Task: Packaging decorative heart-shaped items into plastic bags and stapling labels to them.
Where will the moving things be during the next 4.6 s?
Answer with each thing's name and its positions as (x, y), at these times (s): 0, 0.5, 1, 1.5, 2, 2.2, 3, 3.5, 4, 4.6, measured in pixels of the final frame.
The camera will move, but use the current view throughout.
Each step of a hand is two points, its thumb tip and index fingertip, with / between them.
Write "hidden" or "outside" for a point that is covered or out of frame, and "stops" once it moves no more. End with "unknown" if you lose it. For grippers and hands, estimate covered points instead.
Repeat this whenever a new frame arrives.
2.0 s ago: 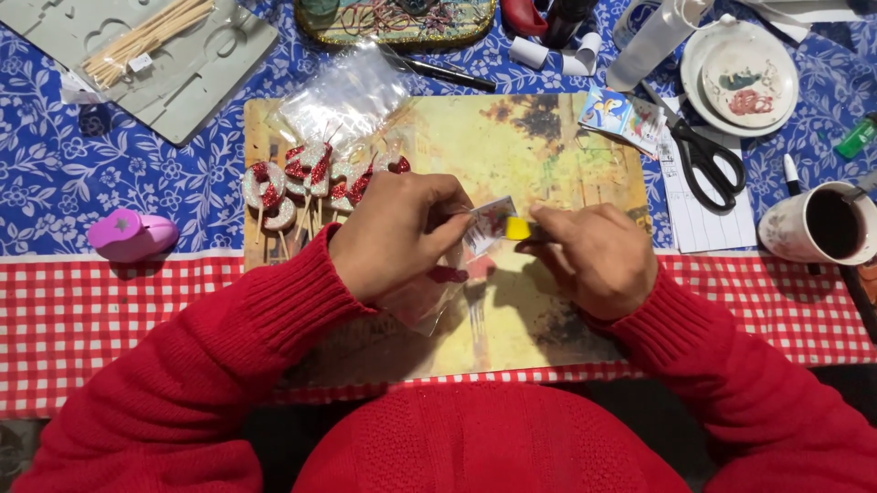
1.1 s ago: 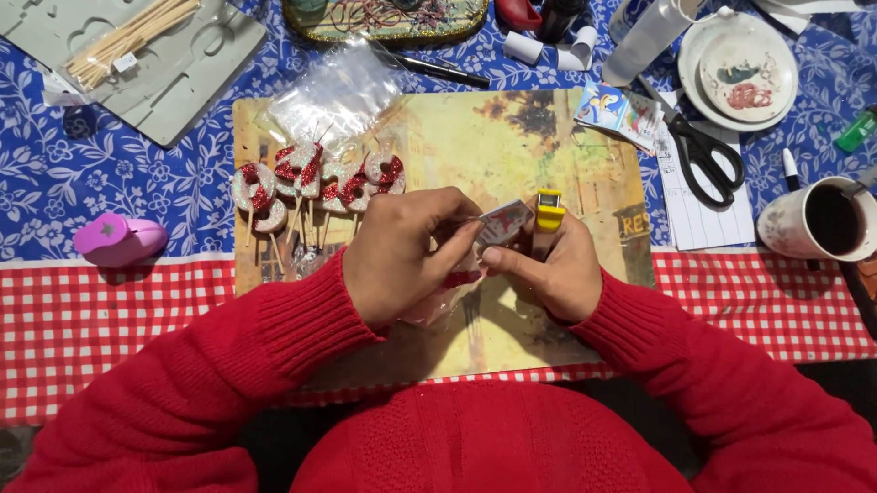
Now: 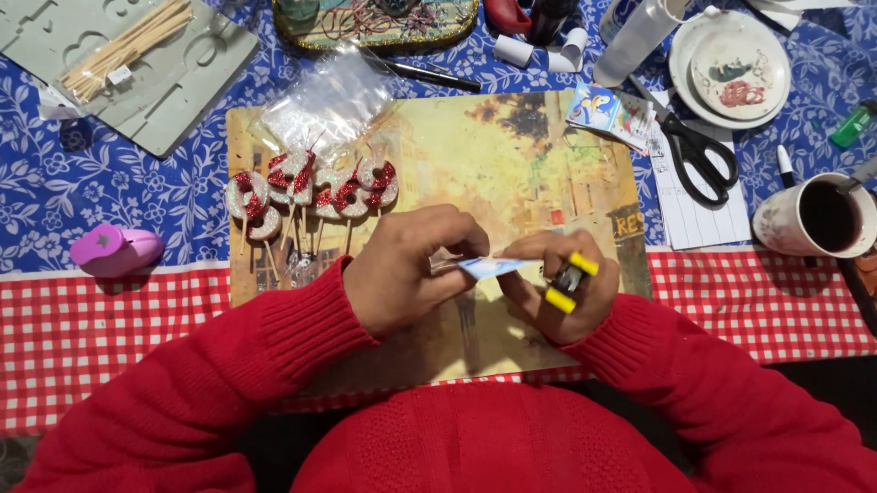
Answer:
yellow and black stapler: (570, 281) (571, 316) (562, 304) (563, 299) (567, 293) (570, 290) (564, 306) (548, 352) (544, 363) (572, 258)
folded cartoon label card: (493, 267) (492, 284) (489, 273) (481, 265) (484, 266) (486, 265) (491, 271) (477, 307) (475, 322) (470, 311)
clear bag with red and white glitter decoration: (452, 264) (474, 271) hidden hidden hidden hidden (474, 260) (479, 266) (469, 268) (463, 242)
left hand: (470, 272)/(478, 252) (479, 279)/(480, 255) (476, 277)/(489, 253) (472, 267)/(477, 249) (472, 271)/(476, 250) (475, 269)/(477, 248) (474, 271)/(481, 248) (446, 274)/(479, 292) (473, 295)/(491, 289) (472, 292)/(480, 286)
right hand: (504, 269)/(547, 258) (513, 286)/(557, 285) (501, 272)/(539, 277) (502, 270)/(542, 278) (499, 269)/(546, 273) (499, 264)/(546, 270) (510, 272)/(548, 272) (509, 291)/(556, 306) (517, 314)/(547, 318) (523, 279)/(557, 270)

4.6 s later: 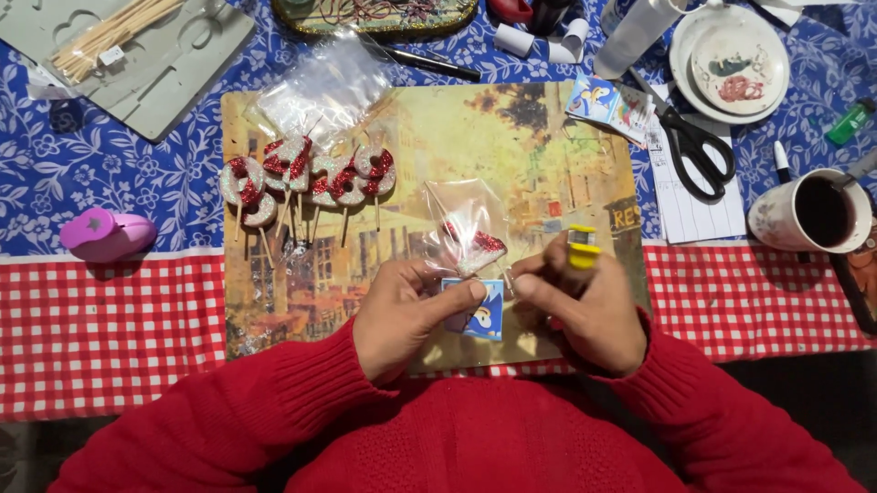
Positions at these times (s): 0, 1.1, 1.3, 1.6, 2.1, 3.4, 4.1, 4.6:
yellow and black stapler: (581, 255) (556, 241) (555, 241) (551, 238) (557, 240) (551, 237) (542, 239) (544, 240)
left hand: (476, 289)/(484, 281) (476, 294)/(487, 280) (478, 294)/(490, 281) (476, 294)/(479, 300) (478, 295)/(489, 282) (476, 291)/(484, 285) stops
right hand: (530, 275)/(565, 266) (505, 291)/(536, 262) (504, 291)/(538, 263) (504, 290)/(538, 263) (505, 295)/(538, 261) (503, 286)/(535, 259) (499, 286)/(528, 262) (496, 290)/(526, 268)

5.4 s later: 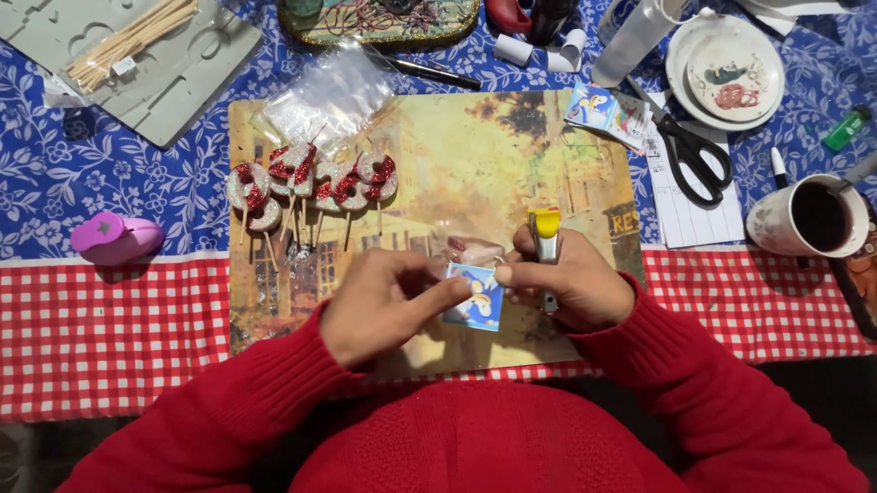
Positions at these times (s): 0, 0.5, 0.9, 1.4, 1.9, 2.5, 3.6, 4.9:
yellow and black stapler: (547, 244) (539, 266) (557, 245) (537, 244) (512, 254) (500, 264) (486, 273) (536, 249)
folded cartoon label card: (474, 297) (505, 314) (502, 273) (486, 271) (487, 265) (482, 263) hidden (480, 265)
clear bag with red and white glitter decoration: (469, 248) (468, 282) (446, 295) (435, 286) (446, 292) hidden hidden (436, 294)
left hand: (464, 292)/(457, 295) (463, 303)/(470, 286) (459, 268)/(474, 239) (450, 258)/(453, 251) (464, 258)/(468, 256) (475, 273)/(482, 261) (467, 274)/(459, 258) (452, 260)/(436, 245)
right hand: (505, 273)/(526, 254) (516, 285)/(523, 272) (543, 259)/(546, 230) (536, 268)/(516, 230) (507, 292)/(495, 244) (489, 307)/(485, 253) (477, 301)/(468, 259) (537, 282)/(513, 239)

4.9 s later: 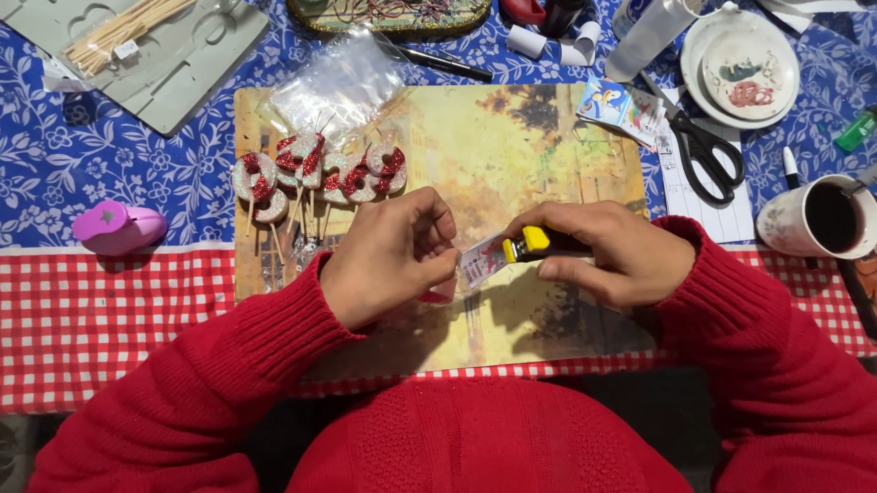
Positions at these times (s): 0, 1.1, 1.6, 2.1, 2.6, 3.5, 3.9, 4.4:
yellow and black stapler: (537, 245) (518, 254) (496, 257) (490, 254) (483, 251) (470, 257) (464, 255) (472, 255)
folded cartoon label card: (482, 260) (485, 262) (478, 258) (471, 257) (463, 258) hidden hidden hidden
clear bag with red and white glitter decoration: (438, 289) (445, 290) hidden hidden hidden (442, 260) (445, 270) (448, 280)
left hand: (455, 255)/(439, 241) (461, 257)/(447, 242) (466, 258)/(454, 238) (461, 250)/(450, 232) (460, 247)/(448, 229) (477, 291)/(446, 235) (466, 284)/(447, 237) (454, 270)/(453, 233)
right hand: (538, 278)/(514, 236) (506, 284)/(499, 242) (487, 289)/(485, 243) (484, 287)/(483, 245) (475, 285)/(478, 247) (476, 277)/(465, 245) (468, 269)/(467, 246) (470, 287)/(458, 244)

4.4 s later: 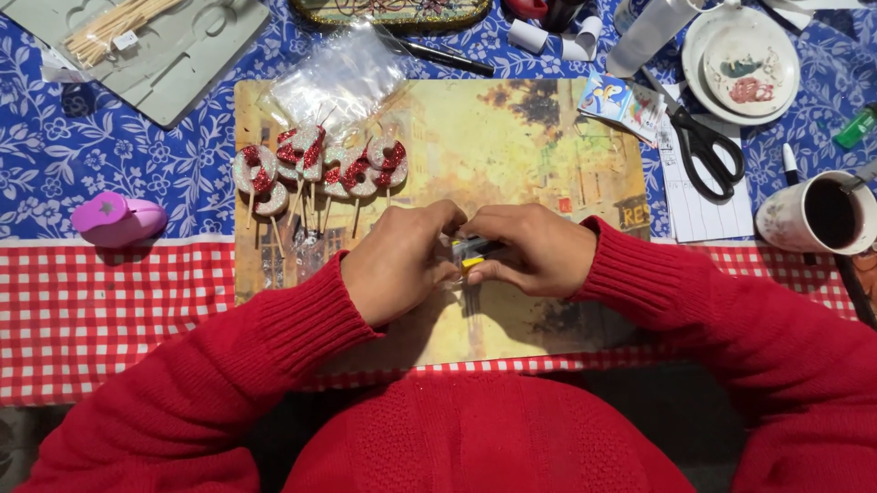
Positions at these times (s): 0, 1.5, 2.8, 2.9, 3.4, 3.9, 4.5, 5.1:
yellow and black stapler: (474, 252) (470, 253) (502, 253) (498, 256) (520, 198) (514, 221) (554, 229) (522, 240)
folded cartoon label card: hidden hidden (470, 224) (470, 224) (465, 238) (465, 237) (466, 255) (478, 258)
clear bag with red and white glitter decoration: (451, 277) (450, 279) (442, 275) (442, 275) (430, 262) (437, 265) (429, 274) (433, 276)
left hand: (457, 267)/(456, 229) (445, 273)/(465, 221) (489, 272)/(485, 251) (489, 275)/(483, 257) (459, 237)/(447, 202) (444, 240)/(427, 208) (444, 251)/(448, 225) (457, 231)/(455, 231)
right hand: (472, 284)/(461, 240) (475, 276)/(465, 239) (515, 270)/(506, 234) (516, 265)/(512, 231) (531, 218)/(506, 200) (536, 214)/(506, 213) (532, 272)/(520, 228) (500, 260)/(513, 235)

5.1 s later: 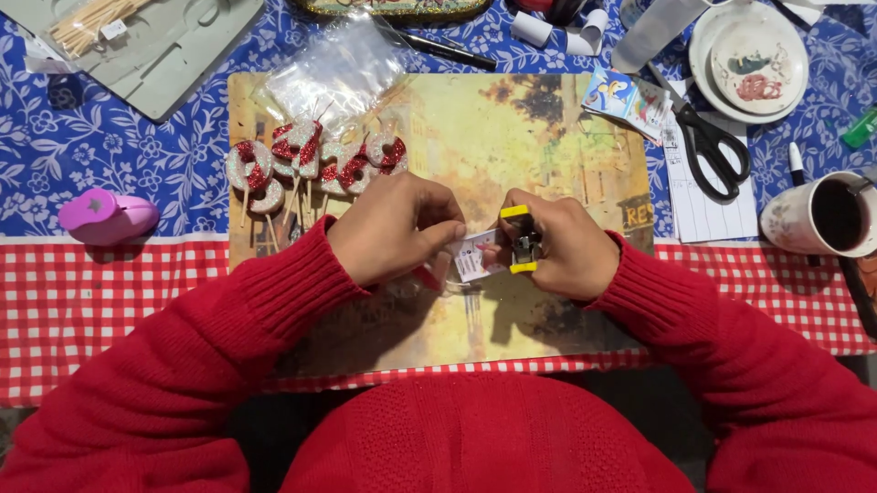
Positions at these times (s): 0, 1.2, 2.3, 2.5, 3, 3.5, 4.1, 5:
yellow and black stapler: (522, 240) (509, 245) (502, 245) (502, 248) (496, 244) (496, 243) (492, 243) (489, 237)
clear bag with red and white glitter decoration: (433, 274) (438, 279) (457, 276) (458, 276) (452, 279) stops
left hand: (458, 229)/(455, 229) (464, 242)/(463, 236) (474, 238)/(475, 232) (476, 240)/(478, 226) (474, 239)/(476, 225) (467, 234)/(471, 227) (472, 237)/(471, 229) (463, 242)/(463, 222)
right hand: (500, 259)/(513, 234) (499, 258)/(502, 235) (494, 282)/(489, 232) (493, 287)/(476, 226) (482, 275)/(478, 229) (487, 277)/(483, 236) (479, 278)/(465, 240) (471, 262)/(465, 238)

